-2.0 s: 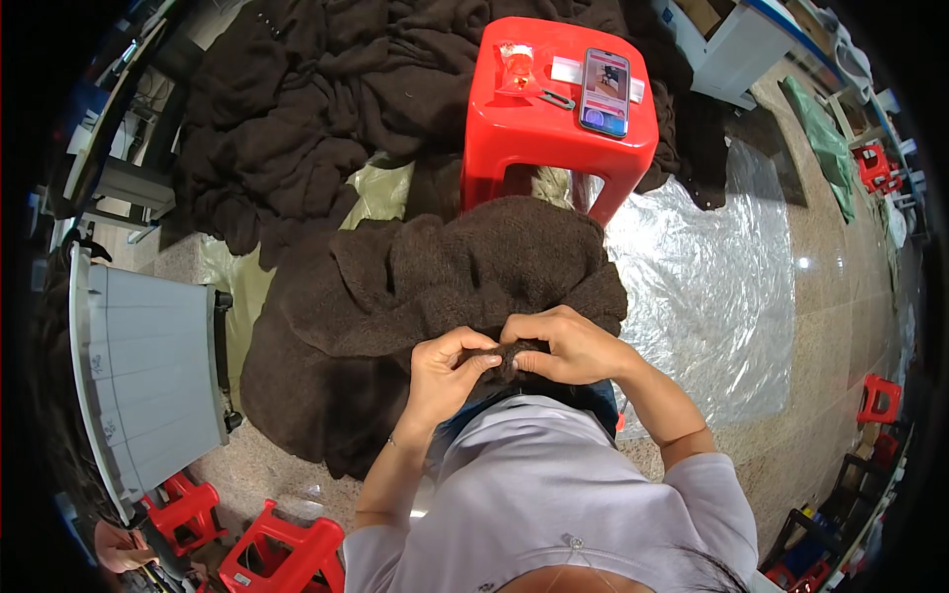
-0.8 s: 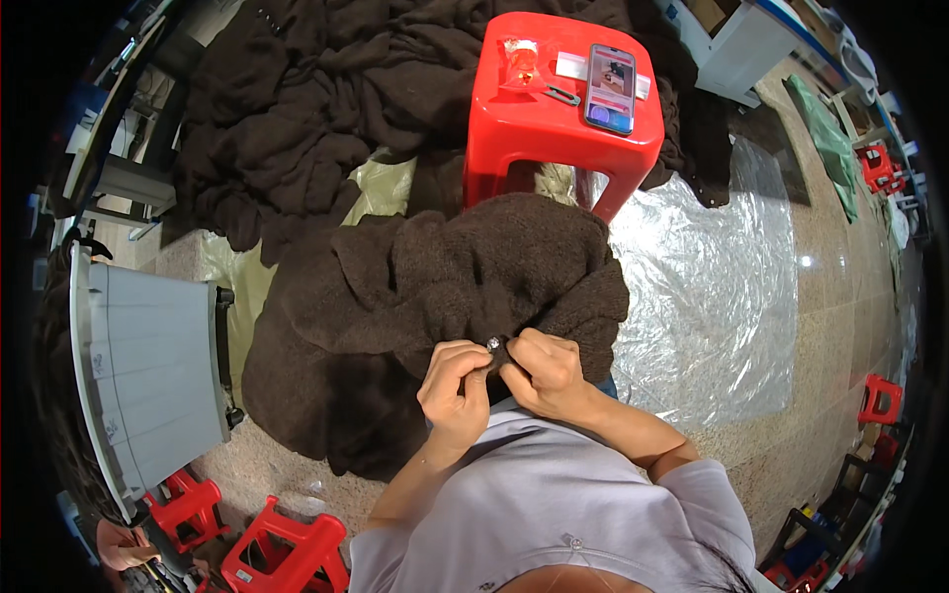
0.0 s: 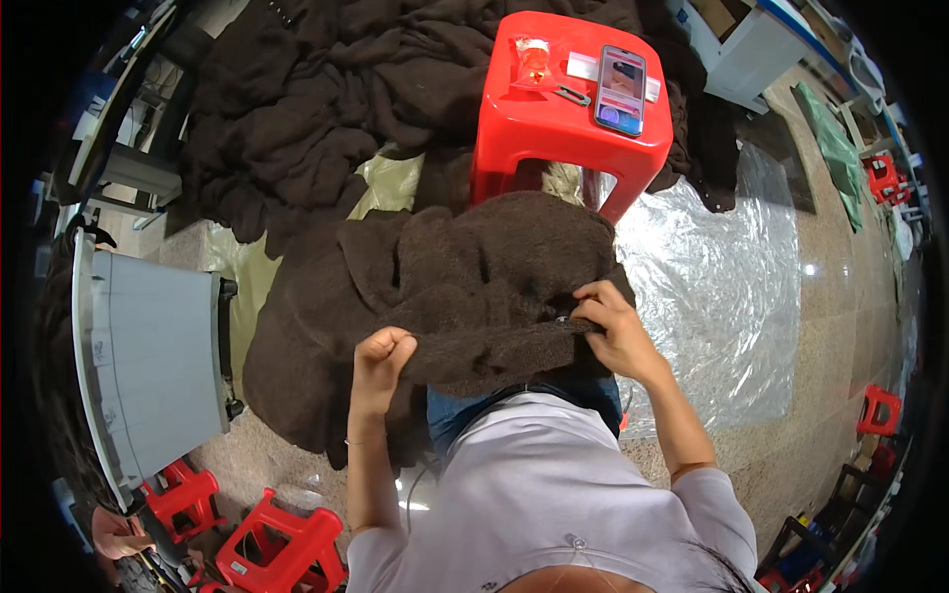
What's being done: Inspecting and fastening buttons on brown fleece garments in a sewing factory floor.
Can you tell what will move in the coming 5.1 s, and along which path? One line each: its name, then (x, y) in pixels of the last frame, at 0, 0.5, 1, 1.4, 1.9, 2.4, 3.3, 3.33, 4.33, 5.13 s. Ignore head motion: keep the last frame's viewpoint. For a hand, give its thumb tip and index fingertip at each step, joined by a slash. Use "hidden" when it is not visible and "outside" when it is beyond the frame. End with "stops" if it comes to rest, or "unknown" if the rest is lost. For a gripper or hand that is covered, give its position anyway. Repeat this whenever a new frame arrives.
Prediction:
brown fleece garment with buttons: (482, 291) (540, 292) (524, 269) (534, 265) (534, 261) (531, 258) (536, 266) (536, 266) (530, 277) (525, 271)
left hand: (414, 340)/(415, 347) (597, 373)/(610, 377) (512, 345)/(512, 337) (509, 327)/(509, 312) (493, 308)/(493, 301) (493, 319)/(490, 305) (493, 311)/(500, 309) (492, 311)/(500, 310) (465, 293)/(476, 294) (498, 294)/(507, 292)
right hand: (594, 329)/(578, 315) (747, 309)/(753, 299) (530, 350)/(536, 344) (520, 329)/(534, 332) (509, 332)/(527, 335) (512, 315)/(519, 309) (617, 99)/(626, 91) (617, 99)/(626, 93) (562, 346)/(590, 330) (634, 347)/(604, 308)

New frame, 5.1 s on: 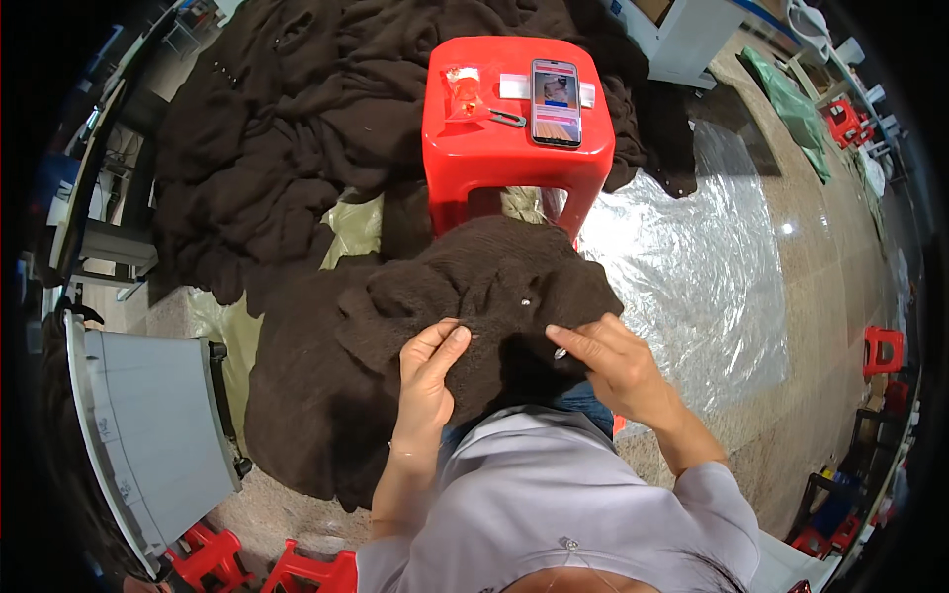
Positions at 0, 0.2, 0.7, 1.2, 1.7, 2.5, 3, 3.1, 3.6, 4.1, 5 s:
brown fleece garment with buttons: (482, 305) (480, 303) (474, 298) (471, 299) (471, 299) (463, 298) (463, 297) (463, 296) (478, 300) (471, 298) (468, 296)
left hand: (460, 331)/(469, 328) (469, 331)/(477, 328) (488, 346)/(482, 333) (485, 354)/(480, 352) (476, 350)/(474, 352) (470, 350)/(474, 343) (473, 346)/(472, 336) (476, 344)/(474, 335) (399, 344)/(410, 329) (469, 338)/(476, 331) (471, 367)/(467, 354)
right hand: (603, 358)/(563, 329) (575, 362)/(552, 349) (514, 357)/(505, 346) (502, 372)/(516, 363) (505, 368)/(513, 358) (490, 345)/(484, 325) (481, 334)/(487, 336) (481, 335)/(486, 336) (572, 330)/(565, 312) (536, 354)/(521, 340) (507, 368)/(503, 358)

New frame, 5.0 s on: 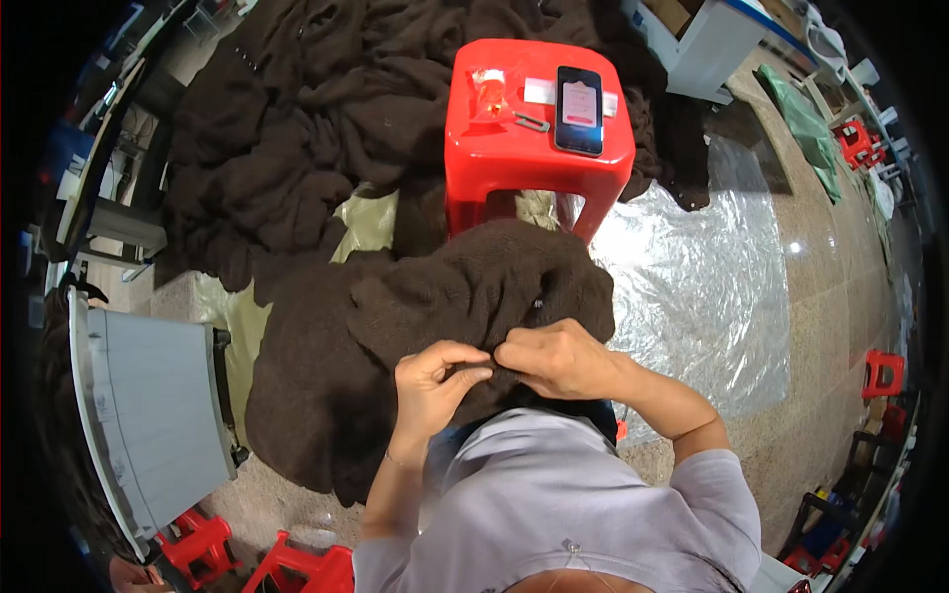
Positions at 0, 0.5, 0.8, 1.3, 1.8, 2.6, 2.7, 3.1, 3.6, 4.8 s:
brown fleece garment with buttons: (482, 301) (482, 303) (480, 297) (479, 295) (682, 349) (741, 201) (726, 157) (666, 155) stops
left hand: (482, 371)/(479, 357) (480, 376)/(474, 367) (485, 361)/(490, 351) (478, 361)/(482, 355) (434, 340)/(431, 323) (429, 353)/(430, 348) (438, 353)/(440, 347) (456, 359)/(456, 355) (446, 378)/(446, 373) (371, 410)/(360, 405)
right hand: (518, 373)/(515, 363) (504, 391)/(516, 383) (507, 365)/(514, 362) (497, 387)/(490, 338) (860, 520)/(868, 505) (856, 159)/(860, 153) (839, 140)/(842, 136) (658, 130)/(649, 116) (599, 129)/(585, 117) (561, 304)/(549, 295)

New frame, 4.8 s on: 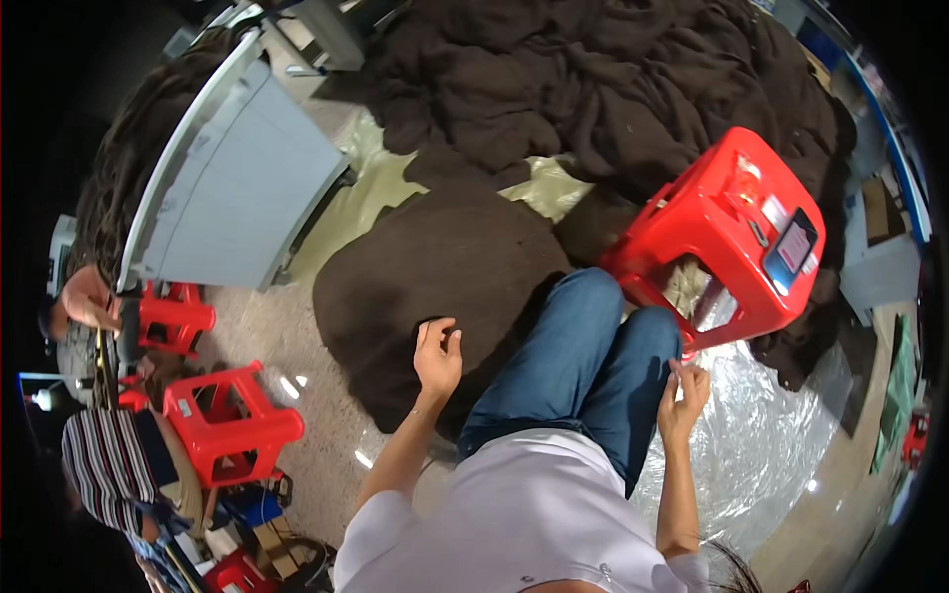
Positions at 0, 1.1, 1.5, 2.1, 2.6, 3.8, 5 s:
brown fleece garment with buttons: (437, 289) (437, 289) (451, 292) (476, 290) (476, 288) (497, 306) (572, 325)
left hand: (457, 336)/(452, 325) (477, 346)/(461, 362) (475, 343)/(477, 303) (531, 322)/(548, 331) (549, 339)/(557, 348) (554, 367)/(556, 354) (557, 397)/(538, 382)
right hand: (675, 377)/(674, 363) (473, 379)/(483, 316) (542, 334)/(539, 312) (545, 405)/(553, 350) (777, 283)/(794, 273) (697, 369)/(701, 363) (756, 311)/(766, 304)

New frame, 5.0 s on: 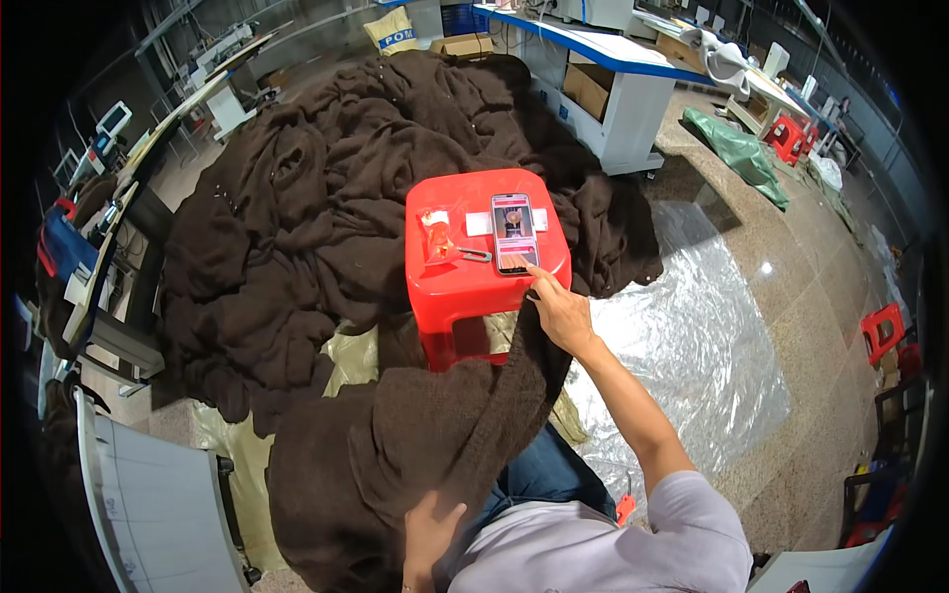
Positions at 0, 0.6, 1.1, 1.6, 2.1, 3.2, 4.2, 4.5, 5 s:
brown fleece garment with buttons: (437, 445) (438, 446) (484, 436) (547, 458) (487, 441) (486, 425) stops
left hand: (464, 505)/(442, 508) (464, 507)/(442, 505) (412, 540)/(394, 536) outside (436, 492)/(438, 483) (441, 479)/(440, 472) (435, 469)/(432, 464) stops
right hand: (538, 299)/(538, 287) (537, 300)/(539, 290) (774, 300)/(780, 297) (889, 306)/(887, 308) (561, 378)/(547, 369) (547, 236)/(540, 222) (569, 259)/(565, 242) (564, 265)/(558, 249) (554, 278)/(546, 261)

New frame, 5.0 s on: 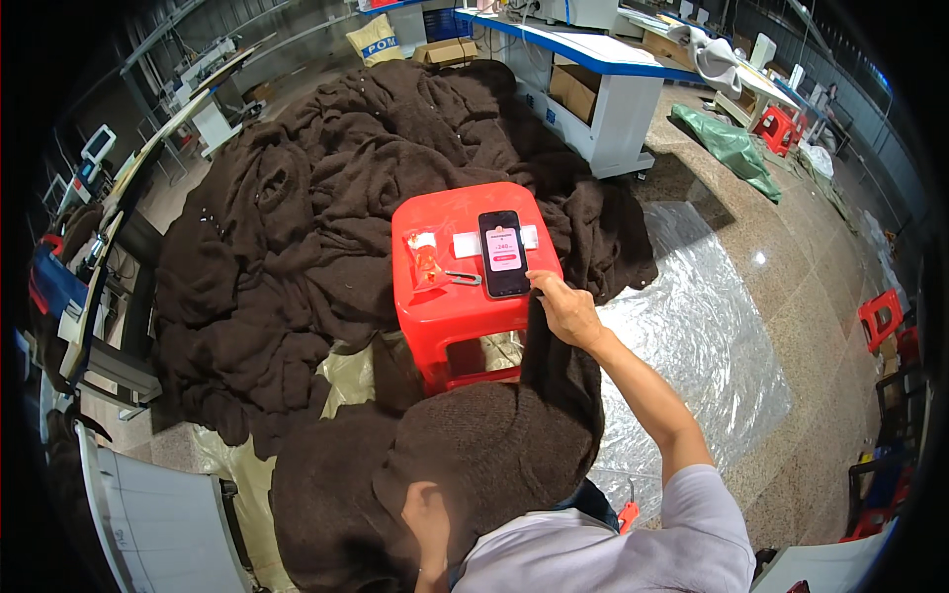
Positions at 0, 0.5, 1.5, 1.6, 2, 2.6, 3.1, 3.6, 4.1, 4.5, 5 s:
brown fleece garment with buttons: (485, 451) (485, 451) (489, 451) (489, 450) (494, 449) (498, 460) (462, 464) (493, 457) stops
left hand: (435, 496)/(433, 487) (434, 490)/(429, 485) (434, 489)/(430, 483) (437, 490)/(432, 483) (453, 494)/(451, 487) (425, 489)/(425, 483) (441, 488)/(446, 482) (457, 505)/(454, 497) (454, 499)/(450, 493) (456, 493)/(454, 490) (446, 492)/(448, 488)
right hand: (546, 299)/(538, 283) (523, 289)/(521, 279) (542, 330)/(536, 315) (532, 351)/(525, 339) (477, 526)/(461, 526) (466, 520)/(452, 513) (475, 495)/(462, 492) (476, 509)/(467, 496) (476, 512)/(487, 503) (478, 505)/(491, 495) (472, 500)/(478, 490)

